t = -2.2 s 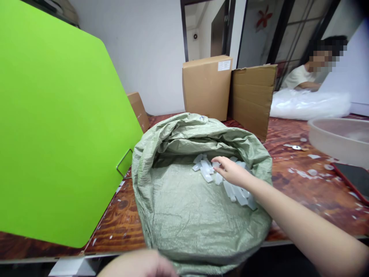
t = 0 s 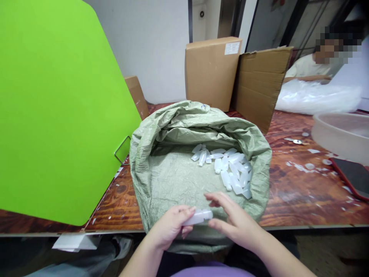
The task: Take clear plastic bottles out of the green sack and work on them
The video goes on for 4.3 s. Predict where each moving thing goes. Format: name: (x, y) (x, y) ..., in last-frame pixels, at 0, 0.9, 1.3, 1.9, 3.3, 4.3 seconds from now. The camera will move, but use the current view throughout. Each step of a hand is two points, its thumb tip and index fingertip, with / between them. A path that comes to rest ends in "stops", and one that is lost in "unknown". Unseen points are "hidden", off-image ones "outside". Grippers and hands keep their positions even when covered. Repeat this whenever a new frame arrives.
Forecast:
pair of clear plastic bottles: hidden hidden hidden hidden (194, 196) (185, 200)
left hand: (195, 207)/(194, 221) (193, 220)/(195, 228) (194, 232)/(196, 220) (198, 161)/(203, 159) (200, 210)/(194, 202) (188, 209)/(183, 202)
right hand: (208, 218)/(204, 207) (201, 222)/(202, 219) (192, 207)/(201, 220) (200, 147)/(203, 145) (205, 204)/(201, 200) (194, 192)/(195, 209)

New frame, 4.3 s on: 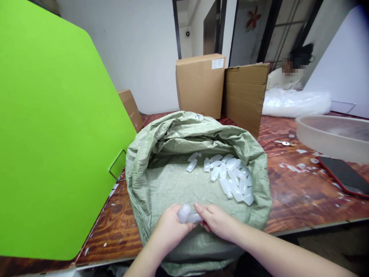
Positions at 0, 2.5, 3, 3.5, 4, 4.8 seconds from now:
clear plastic bottle: hidden (201, 192) (202, 183) (203, 174) (210, 204) (207, 233)
right hand: (197, 205)/(200, 223) (233, 178)/(233, 173) (266, 174)/(267, 173) (267, 169)/(264, 168) (232, 205)/(227, 192) (216, 223)/(221, 233)

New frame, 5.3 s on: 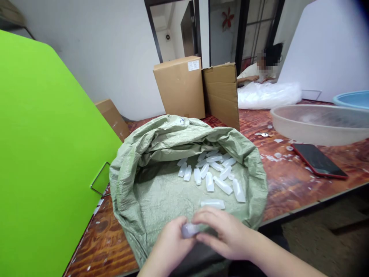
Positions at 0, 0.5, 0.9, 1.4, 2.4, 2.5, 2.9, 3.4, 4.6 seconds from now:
clear plastic bottle: (191, 229) (190, 234) (189, 236) (184, 225) (174, 203) (167, 206) (162, 214) (161, 215) (159, 223)
clear plastic bottle: (213, 204) (213, 204) (213, 204) (213, 204) (193, 206) (187, 208) (177, 217) (179, 213) (178, 223)
left hand: (195, 238)/(189, 238) (196, 240)/(190, 243) (193, 241)/(192, 243) (200, 235)/(204, 240) (185, 195)/(182, 196) (181, 198)/(177, 200) (174, 205)/(175, 210) (174, 203)/(171, 206) (174, 212)/(169, 212)
right hand: (200, 235)/(191, 223) (197, 236)/(196, 236) (193, 240)/(194, 234) (192, 230)/(202, 235) (208, 208)/(202, 195) (201, 214)/(200, 203) (194, 226)/(190, 220) (194, 217)/(190, 210) (190, 220)/(189, 223)

